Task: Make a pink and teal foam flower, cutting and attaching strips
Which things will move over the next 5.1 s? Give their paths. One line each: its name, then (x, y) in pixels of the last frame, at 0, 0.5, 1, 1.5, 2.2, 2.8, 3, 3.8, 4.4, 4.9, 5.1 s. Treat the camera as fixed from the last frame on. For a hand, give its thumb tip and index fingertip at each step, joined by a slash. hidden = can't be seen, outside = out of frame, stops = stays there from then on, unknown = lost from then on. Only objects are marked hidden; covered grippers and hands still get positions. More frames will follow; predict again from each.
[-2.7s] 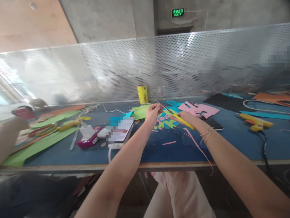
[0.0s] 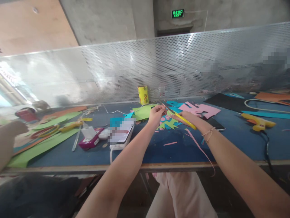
yellow and red handled scissors: (177, 114) (177, 114) (177, 115) (177, 113) (176, 109) (176, 110) (178, 109) (188, 105) (187, 105) (182, 108) (180, 109)
small pink foam cutout loop: (164, 107) (164, 107) (166, 108) (166, 109) (168, 110) (172, 114) (172, 112) (170, 108) (173, 108) (171, 108) (169, 108)
left hand: (167, 107)/(165, 109) (167, 107)/(165, 109) (168, 108)/(166, 110) (168, 108)/(166, 110) (169, 110)/(167, 112) (173, 118)/(172, 119) (172, 114)/(171, 114) (170, 109)/(168, 111) (171, 109)/(169, 111) (172, 111)/(169, 109) (170, 109)/(168, 111)
right hand: (170, 117)/(179, 124) (170, 117)/(179, 124) (170, 117)/(177, 123) (171, 115)/(179, 121) (170, 113)/(174, 117) (171, 114)/(176, 117) (172, 113)/(176, 116) (179, 106)/(180, 109) (177, 107)/(178, 110) unknown

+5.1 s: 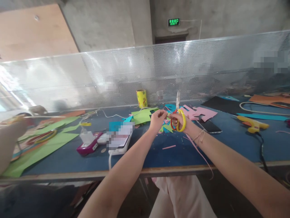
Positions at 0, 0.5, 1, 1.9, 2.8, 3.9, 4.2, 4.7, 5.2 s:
yellow and red handled scissors: (178, 113) (185, 107) (180, 108) (173, 119) stops
small pink foam cutout loop: (167, 112) (164, 110) (170, 113) (152, 106) stops
left hand: (168, 113)/(167, 115) (166, 110)/(165, 115) (173, 116)/(170, 120) (155, 107)/(155, 110) (159, 108)/(158, 111) stops
right hand: (169, 114)/(171, 116) (175, 107)/(179, 113) (170, 113)/(176, 114) (168, 124)/(171, 124) (166, 122)/(173, 126) (166, 119)/(171, 127) (167, 119)/(172, 126) stops

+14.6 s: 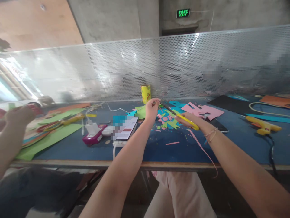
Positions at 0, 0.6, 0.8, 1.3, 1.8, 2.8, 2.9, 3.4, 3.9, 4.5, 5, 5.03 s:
yellow and red handled scissors: (178, 115) (179, 114) (179, 114) (179, 114) (179, 113) (179, 113) (179, 112) (185, 112) (182, 109) (181, 109) (183, 108) (183, 108)
small pink foam cutout loop: (159, 102) (160, 103) (160, 103) (160, 103) (160, 101) (159, 103) (159, 103) (155, 103) (171, 112) (172, 113) (175, 112) (175, 112)
left hand: (159, 101)/(160, 101) (161, 101)/(161, 101) (161, 101)/(161, 101) (161, 101)/(161, 101) (159, 100)/(160, 99) (160, 100)/(159, 102) (159, 99)/(158, 102) (156, 100)/(156, 103) (171, 108)/(169, 111) (170, 111)/(170, 109) (176, 115)/(176, 113) (176, 115)/(176, 113)
right hand: (172, 118)/(180, 125) (176, 119)/(184, 120) (176, 120)/(184, 120) (175, 119)/(183, 121) (174, 118)/(181, 122) (176, 119)/(183, 120) (176, 120)/(183, 120) (180, 117)/(185, 118) (174, 115)/(174, 114) (174, 117)/(173, 114) (175, 115)/(174, 114) (175, 115)/(174, 114)

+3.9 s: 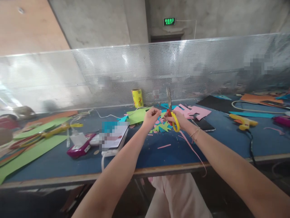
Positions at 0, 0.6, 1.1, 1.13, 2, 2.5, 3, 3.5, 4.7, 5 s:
small pink foam cutout loop: (161, 115) (162, 116) (165, 116) (165, 116) (159, 113) (163, 111) (163, 112) (164, 110) (154, 106) (151, 105)
left hand: (161, 112)/(160, 114) (160, 114)/(160, 112) (166, 118)/(166, 116) (166, 118)/(166, 116) (158, 112)/(158, 113) (161, 113)/(160, 113) (161, 113)/(161, 114) (166, 115)/(164, 117) (156, 109)/(157, 111) (154, 109)/(154, 109)
right hand: (164, 119)/(164, 117) (164, 120)/(163, 117) (165, 118)/(164, 117) (165, 118)/(165, 117) (165, 118)/(166, 117) (167, 116)/(167, 114) (167, 116)/(167, 114) (168, 114)/(169, 114) (166, 119)/(171, 117) (166, 121)/(171, 119)

